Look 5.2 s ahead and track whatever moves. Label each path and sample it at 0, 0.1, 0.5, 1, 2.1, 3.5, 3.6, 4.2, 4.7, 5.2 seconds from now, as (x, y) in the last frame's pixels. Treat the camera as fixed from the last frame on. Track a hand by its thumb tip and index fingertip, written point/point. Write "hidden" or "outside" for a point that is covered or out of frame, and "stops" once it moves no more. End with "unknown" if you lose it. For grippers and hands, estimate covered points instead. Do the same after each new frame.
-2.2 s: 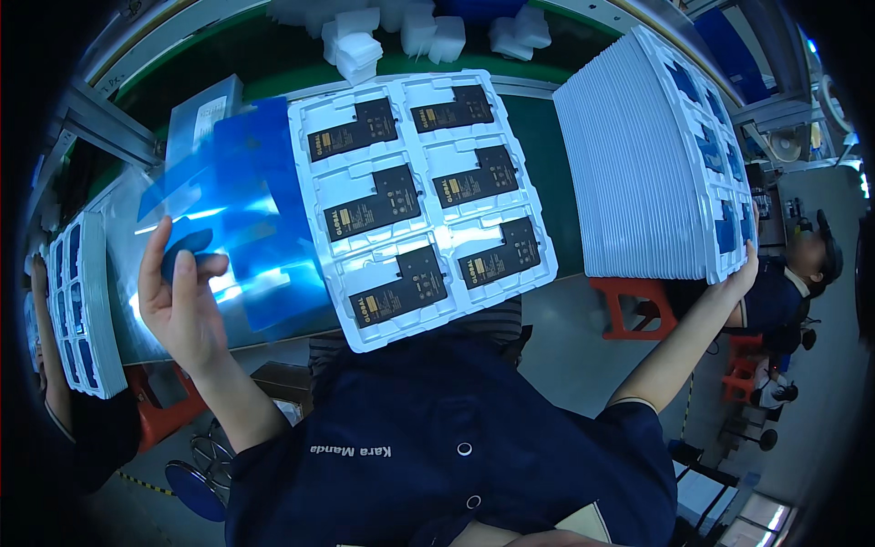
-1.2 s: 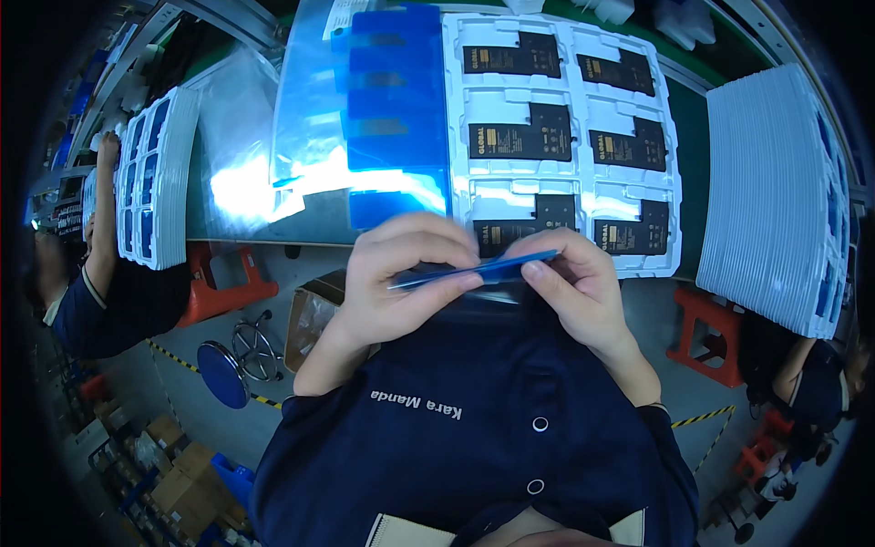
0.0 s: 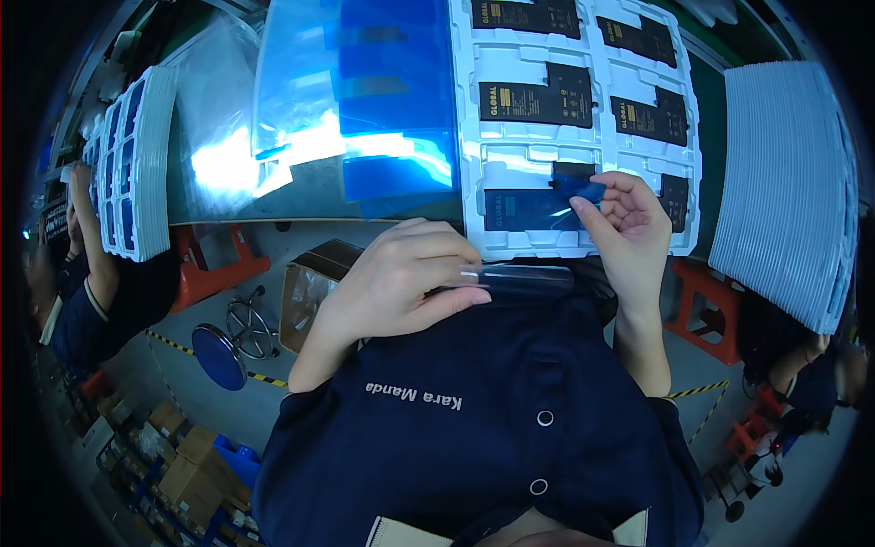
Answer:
clear plastic backing sheet: (517, 278) (518, 273) (513, 272) (539, 240) (213, 136) (218, 113) stops
blue protective film: hidden hidden hidden (533, 254) (613, 163) (645, 211) stops
left hand: (476, 302)/(468, 282) (479, 297)/(470, 278) (482, 284)/(467, 270) (506, 247)/(513, 216) (215, 110)/(220, 120) (592, 256)/(603, 209) (592, 256)/(606, 214) (592, 257)/(615, 219) (591, 256)/(612, 218) (393, 141)/(361, 93)
right hand: (580, 202)/(592, 179) (580, 201)/(592, 178) (576, 204)/(587, 180) (591, 245)/(576, 219) (662, 207)/(671, 187) (681, 213)/(689, 195) (682, 214)/(689, 196) (682, 213)/(687, 197) (669, 215)/(682, 193) (679, 213)/(703, 189)

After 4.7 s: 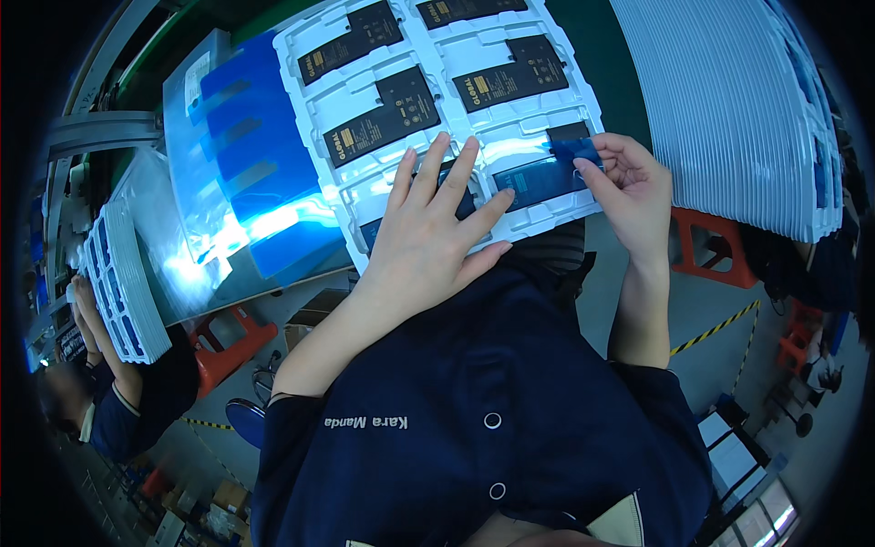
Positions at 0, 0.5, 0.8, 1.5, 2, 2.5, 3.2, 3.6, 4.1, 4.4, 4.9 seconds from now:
clear plastic backing sheet: hidden (264, 164) (259, 177) (362, 281) (359, 247) (363, 237) (376, 231) (351, 240) (417, 200) (450, 205) (495, 197)
blue protective film: hidden hidden hidden (363, 252) (388, 97) (394, 126) (381, 128) stops
blue protective film: hidden hidden hidden hidden hidden hidden hidden (386, 211) (437, 171) (462, 172) (531, 74)
left hand: (499, 247)/(505, 200) (288, 212)/(246, 185) (261, 204)/(227, 191) (342, 265)/(341, 247) (355, 235)/(331, 229) (365, 220)/(335, 211) (364, 218)/(336, 210) (319, 200)/(317, 201) (406, 191)/(386, 151) (433, 169)/(426, 172) (481, 184)/(462, 168)
right hand: (580, 168)/(586, 138) (590, 161)/(605, 123) (550, 159)/(559, 118) (412, 248)/(408, 235) (419, 75)/(418, 52) (420, 102)/(418, 76) (417, 116)/(413, 79) (419, 217)/(387, 161) (492, 139)/(468, 100) (499, 147)/(497, 136) (558, 60)/(555, 42)

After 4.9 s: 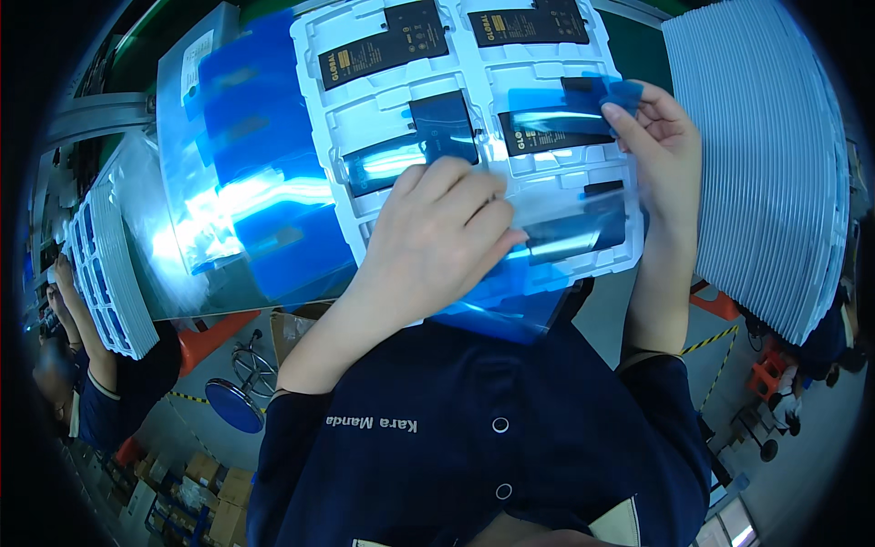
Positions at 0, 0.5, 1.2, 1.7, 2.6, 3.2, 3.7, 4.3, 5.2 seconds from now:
clear plastic backing sheet: (526, 253) (532, 244) (524, 250) (505, 180) (344, 197) (349, 183) (350, 182) (302, 103) (330, 167)
blue protective film: (571, 105) (558, 127) (556, 127) (551, 119) stops
blue protective film: hidden hidden hidden (463, 209) (372, 118) (403, 49) (386, 50) stops
blue protective film: hidden hidden hidden hidden hidden hidden hidden (302, 112) (333, 110)
left hand: (512, 235)/(496, 217) (510, 231)/(498, 201) (504, 214)/(493, 198) (347, 152)/(423, 160) (331, 171)/(306, 188) (335, 149)/(318, 128) (340, 143)/(319, 129) (205, 94)/(257, 87) (312, 133)/(295, 166)
right hand: (613, 111)/(613, 87) (600, 117)/(600, 91) (604, 120)/(630, 83) (561, 211)/(530, 200) (428, 84)/(420, 68) (432, 25)/(435, 1) (430, 29)/(434, 7) (369, 127)/(355, 85) (377, 90)/(385, 97)

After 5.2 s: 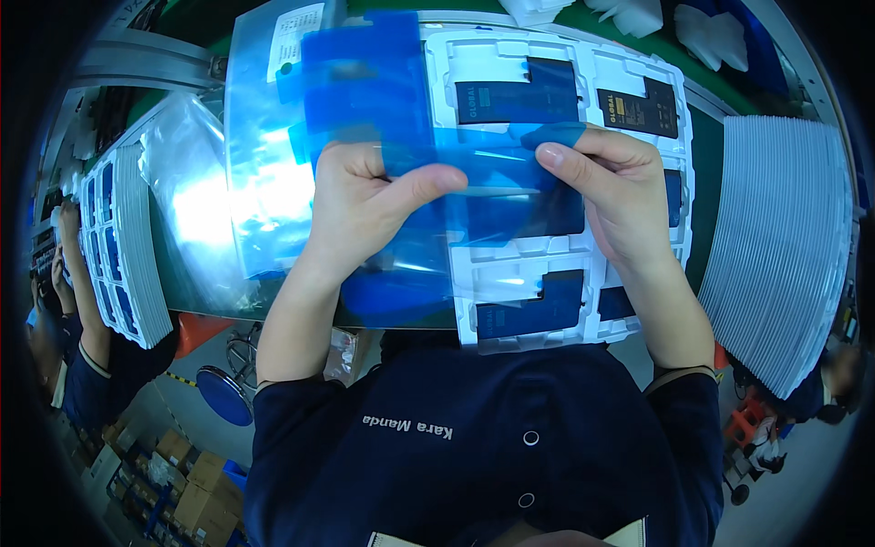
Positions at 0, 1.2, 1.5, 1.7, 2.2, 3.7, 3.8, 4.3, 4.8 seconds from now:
clear plastic backing sheet: (472, 212) (478, 233) (480, 234) (480, 234) (480, 231) hidden (482, 235) (482, 234) (396, 238)
blue protective film: (485, 155) (647, 112) (645, 113) (644, 112) (651, 149) (646, 113) stops
blue protective film: hidden (452, 266) (453, 266) (453, 266) (452, 265) hidden (460, 260) (461, 263) (378, 265)
left hand: (455, 170)/(421, 195) (438, 184)/(429, 180) stops
right hand: (541, 156)/(542, 162) (668, 116)/(677, 94) (664, 117)/(672, 96) (658, 114)/(669, 97) (639, 162)/(644, 146) (657, 115)/(666, 100) (656, 116)/(665, 100) (690, 196)/(709, 181) (688, 308)/(689, 308)

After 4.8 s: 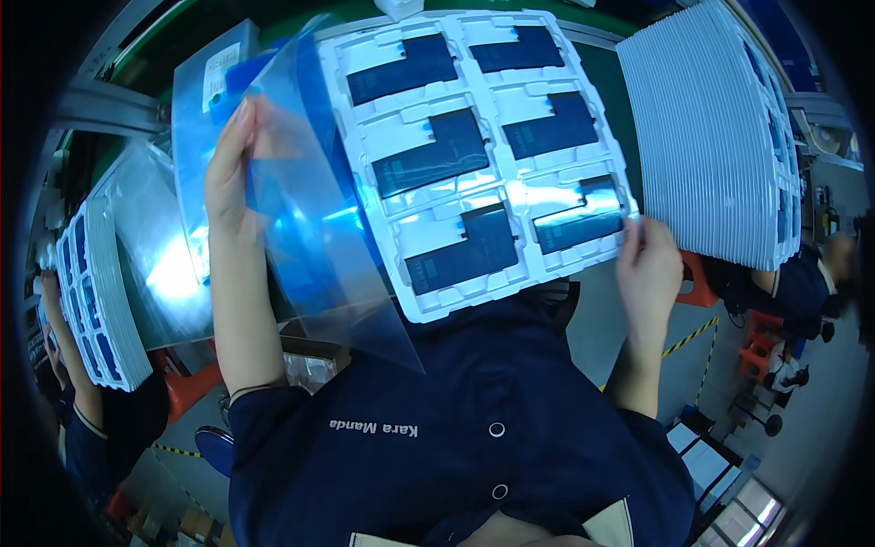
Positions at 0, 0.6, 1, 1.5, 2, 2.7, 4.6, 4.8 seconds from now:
white plastic tray of six batteries: (492, 148) (491, 148) (634, 131) (809, 235) (778, 149) (775, 137) (780, 143) (780, 143)
blue protective film: (465, 258) (466, 259) (552, 301) (774, 342) (776, 237) (776, 214) hidden hidden
blue protective film: (580, 223) (589, 220) (718, 249) (793, 332) (795, 237) (793, 217) hidden hidden
clear plastic backing sheet: (314, 212) (296, 196) (172, 231) (221, 204) (348, 305) (496, 334) (168, 244) (159, 260)
blue protective film: (433, 161) (432, 159) (506, 110) (813, 249) (776, 151) (772, 134) hidden hidden
blue protective film: (552, 133) (557, 125) (689, 96) (817, 258) (794, 169) (790, 151) hidden hidden
blue protective film: (403, 74) (402, 69) outside (813, 126) (759, 72) (751, 59) hidden hidden
blue protective film: (518, 53) (519, 47) outside (818, 155) (785, 109) (779, 94) hidden hidden
blue protective film: (304, 239) (296, 215) (301, 231) (309, 255) (320, 284) (477, 313) (502, 207) (494, 232)
left hand: (241, 110)/(262, 106) (235, 104)/(257, 96) (188, 116)/(196, 138) (206, 117)/(220, 128) (205, 211)/(229, 203) (402, 293)/(407, 265) (132, 212)/(117, 219) (154, 212)/(125, 205)
right hand: (633, 223)/(636, 225) (557, 267)/(560, 217) (660, 315)/(668, 227) (779, 362)/(790, 333) (791, 258)/(786, 239) (791, 241)/(794, 238) (538, 240)/(543, 201) (539, 249)/(535, 235)

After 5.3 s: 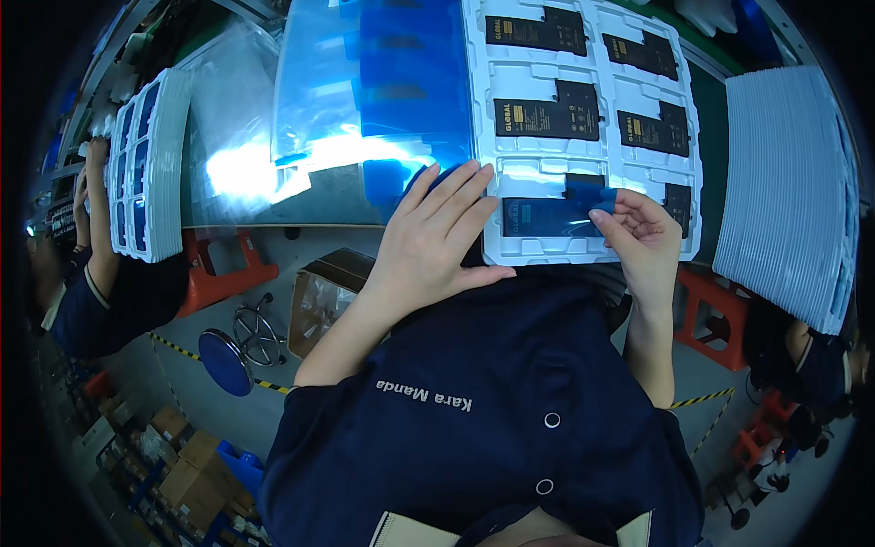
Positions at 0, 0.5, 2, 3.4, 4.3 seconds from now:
blue protective film: (558, 215) (557, 215) (554, 218) (587, 216) (587, 216)
clear plastic backing sheet: (414, 98) (414, 98) (408, 112) (631, 312) (629, 279)
blue protective film: hidden hidden hidden (730, 218) (654, 221)
left hand: (505, 273)/(489, 206) (501, 272)/(498, 224) (370, 113)/(351, 83) (614, 351)/(611, 337) (596, 270)/(604, 260)
right hand: (599, 216)/(605, 191) (596, 217)/(600, 195) (588, 219)/(609, 181) (748, 240)/(757, 220) (685, 223)/(691, 202)

